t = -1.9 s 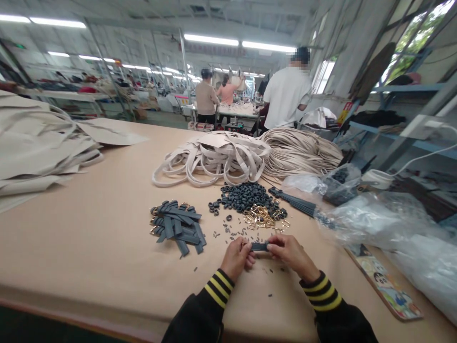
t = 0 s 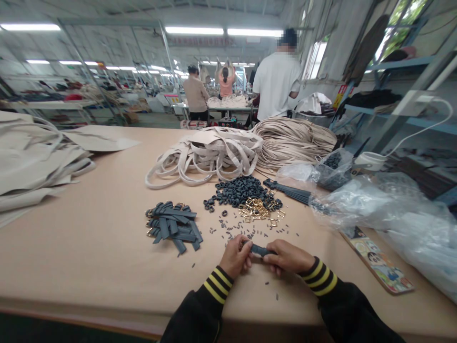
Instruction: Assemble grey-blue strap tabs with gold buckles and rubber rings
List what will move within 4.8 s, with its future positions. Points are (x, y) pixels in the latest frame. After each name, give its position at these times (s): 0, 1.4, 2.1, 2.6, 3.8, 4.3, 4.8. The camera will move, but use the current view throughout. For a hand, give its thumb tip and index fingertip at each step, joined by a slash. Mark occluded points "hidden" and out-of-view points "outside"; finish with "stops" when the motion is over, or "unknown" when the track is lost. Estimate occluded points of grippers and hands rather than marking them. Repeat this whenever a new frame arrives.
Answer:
grey-blue strap tab with gold buckle: (260, 251) (252, 249) (225, 231) hidden (165, 200) stops
grey-blue strap tab with gold buckle: hidden hidden hidden hidden hidden (297, 224) (265, 256)
bundle of grey-blue strap strips: (294, 193) (294, 193) (294, 193) (294, 193) (297, 210) (302, 210) (302, 210)
left hand: (254, 242)/(251, 246) (252, 241)/(250, 246) (212, 218)/(213, 225) (181, 193)/(175, 190) (248, 239)/(249, 233) (245, 237)/(246, 231) (238, 231)/(240, 239)
right hand: (266, 259)/(268, 267) (253, 250)/(259, 264) (245, 240)/(248, 253) (264, 208)/(262, 214) (295, 217)/(295, 218) (294, 217)/(294, 218) (265, 256)/(267, 258)

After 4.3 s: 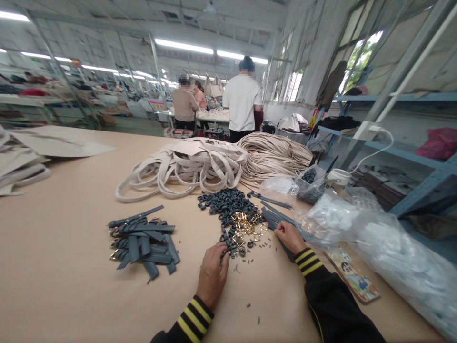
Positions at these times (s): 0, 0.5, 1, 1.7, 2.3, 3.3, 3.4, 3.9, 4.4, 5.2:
grey-blue strap tab with gold buckle: (280, 238) (248, 276) (235, 269) (233, 260) (233, 261) (251, 269) (251, 270) (236, 257) (237, 263) (233, 259)
left hand: (227, 255)/(228, 249) (220, 249)/(222, 258) (222, 248)/(223, 259) (225, 252)/(222, 251) (233, 263)/(236, 263) (223, 250)/(223, 253) (224, 247)/(221, 253) (228, 251)/(224, 251) (229, 263)/(232, 256) (233, 256)/(233, 252)
right hand: (277, 231)/(277, 233) (247, 276)/(250, 278) (233, 269)/(234, 271) (234, 265)/(234, 266) (232, 265)/(233, 267) (242, 259)/(239, 260) (241, 259)/(239, 261) (238, 255)/(242, 270) (238, 261)/(244, 276) (237, 257)/(235, 262)

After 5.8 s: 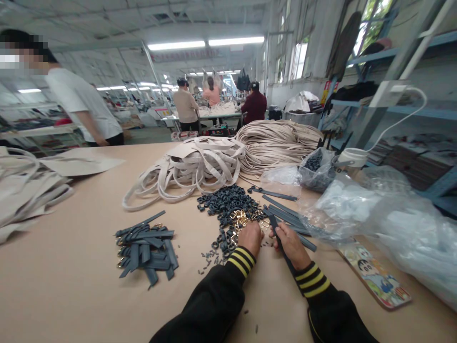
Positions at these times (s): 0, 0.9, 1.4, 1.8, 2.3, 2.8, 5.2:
grey-blue strap tab with gold buckle: (281, 242) (256, 251) (251, 253) (247, 264) (240, 260) (238, 259) (237, 277)
gold metal buckle: hidden hidden (242, 250) (239, 258) (246, 267) (240, 266) hidden
left hand: (261, 234)/(258, 229) (249, 251)/(252, 258) (243, 251)/(248, 253) (241, 251)/(242, 253) (246, 256)/(241, 257) (239, 257)/(240, 261) (232, 276)/(229, 275)
right hand: (276, 226)/(273, 230) (250, 259)/(250, 265) (251, 253)/(250, 260) (248, 265)/(246, 269) (249, 264)/(245, 264) (246, 265)/(245, 267) (237, 282)/(242, 288)

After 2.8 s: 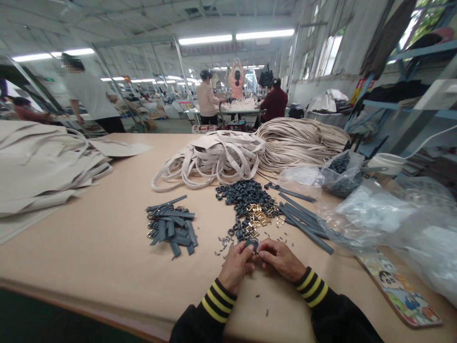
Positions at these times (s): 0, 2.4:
grey-blue strap tab with gold buckle: (253, 247) (252, 262)
left hand: (254, 245)/(255, 249) (247, 261)/(243, 260)
right hand: (260, 253)/(259, 255) (252, 267)/(255, 273)

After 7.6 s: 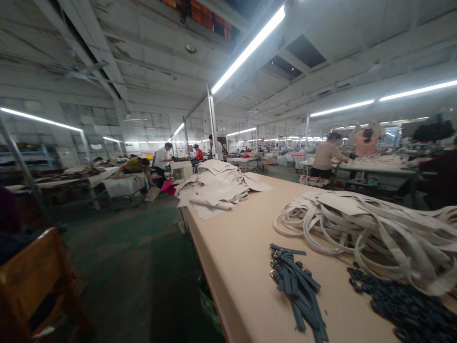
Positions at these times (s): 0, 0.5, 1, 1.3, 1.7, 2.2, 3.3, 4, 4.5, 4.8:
grey-blue strap tab with gold buckle: hidden outside (325, 287) (297, 249) stops

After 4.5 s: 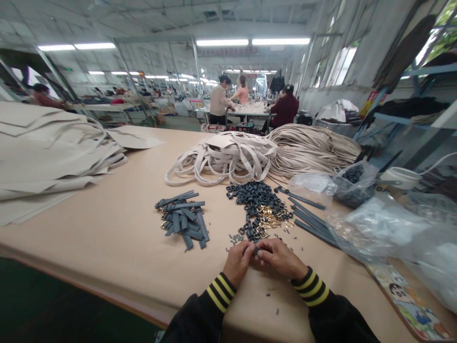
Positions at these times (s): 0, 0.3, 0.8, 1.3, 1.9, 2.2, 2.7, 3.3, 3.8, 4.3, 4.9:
grey-blue strap strip: (256, 251) (258, 246) (274, 257) (274, 255) (265, 249) (273, 256) (273, 257) (274, 256) (273, 252) (274, 271) (274, 275)
left hand: (254, 247)/(256, 253) (247, 237)/(247, 234) (253, 239)/(250, 245) (253, 238)/(250, 243) (248, 234)/(245, 240) (250, 236)/(246, 246) (248, 234)/(247, 247) (248, 233)/(246, 248) (247, 235)/(248, 237) (250, 242)/(249, 239) (250, 242)/(249, 235)
right hand: (259, 254)/(257, 259) (259, 249)/(257, 255) (286, 222)/(272, 237) (285, 223)/(274, 240) (275, 254)/(273, 257) (282, 253)/(281, 269) (292, 243)/(283, 263) (292, 243)/(287, 261) (297, 258)/(297, 276) (299, 292)/(296, 290) (298, 299)/(297, 299)

